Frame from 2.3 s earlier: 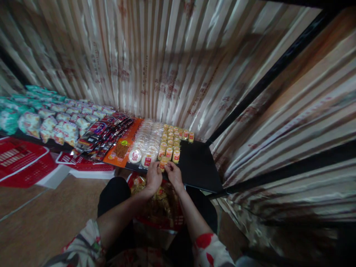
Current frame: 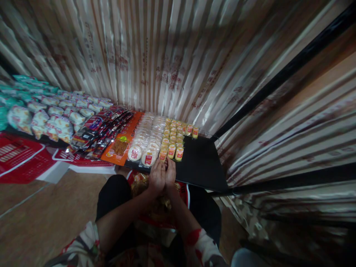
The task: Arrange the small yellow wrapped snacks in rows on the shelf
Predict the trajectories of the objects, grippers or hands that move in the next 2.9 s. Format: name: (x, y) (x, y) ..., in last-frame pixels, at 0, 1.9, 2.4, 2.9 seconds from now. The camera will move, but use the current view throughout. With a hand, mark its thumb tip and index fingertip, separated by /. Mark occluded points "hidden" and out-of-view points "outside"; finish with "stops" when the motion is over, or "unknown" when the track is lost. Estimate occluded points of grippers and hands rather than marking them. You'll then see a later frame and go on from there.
right hand: (162, 162)/(165, 158) (147, 194)/(143, 196) (150, 195)/(147, 192) (159, 193)/(157, 186)

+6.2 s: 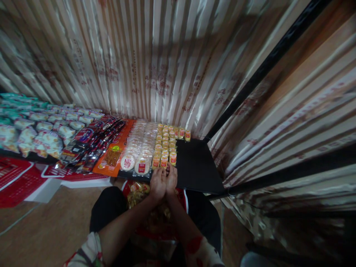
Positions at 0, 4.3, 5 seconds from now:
small yellow wrapped snack: hidden (166, 191) (173, 177)
left hand: (163, 173)/(165, 170) (160, 185)/(164, 187) (169, 175)/(172, 172)

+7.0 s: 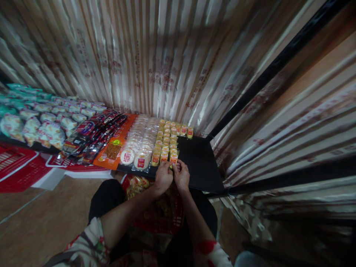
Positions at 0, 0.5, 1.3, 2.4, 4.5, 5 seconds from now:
left hand: (168, 170)/(173, 165) (167, 172)/(171, 166) (166, 174)/(170, 167) (149, 188)/(153, 190) (141, 187)/(145, 183) (143, 192)/(145, 191)
right hand: (174, 163)/(176, 161) (172, 165)/(176, 161) (173, 167)/(176, 163) (154, 189)/(150, 187) unknown

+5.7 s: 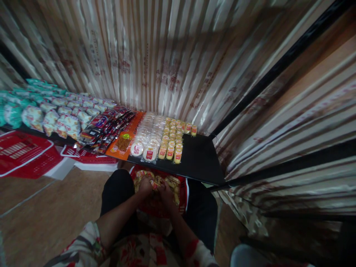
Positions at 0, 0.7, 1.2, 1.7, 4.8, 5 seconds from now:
small yellow wrapped snack: (155, 185) (163, 184) (169, 178) (172, 169) (184, 131) (185, 131)
left hand: (149, 184)/(154, 181) (158, 182)/(163, 173) (164, 177)/(167, 174) (168, 168)/(171, 164) (192, 137)/(191, 135) unknown
right hand: (159, 186)/(158, 181) (162, 188)/(160, 183) (169, 184)/(168, 179) (172, 173)/(172, 169) unknown

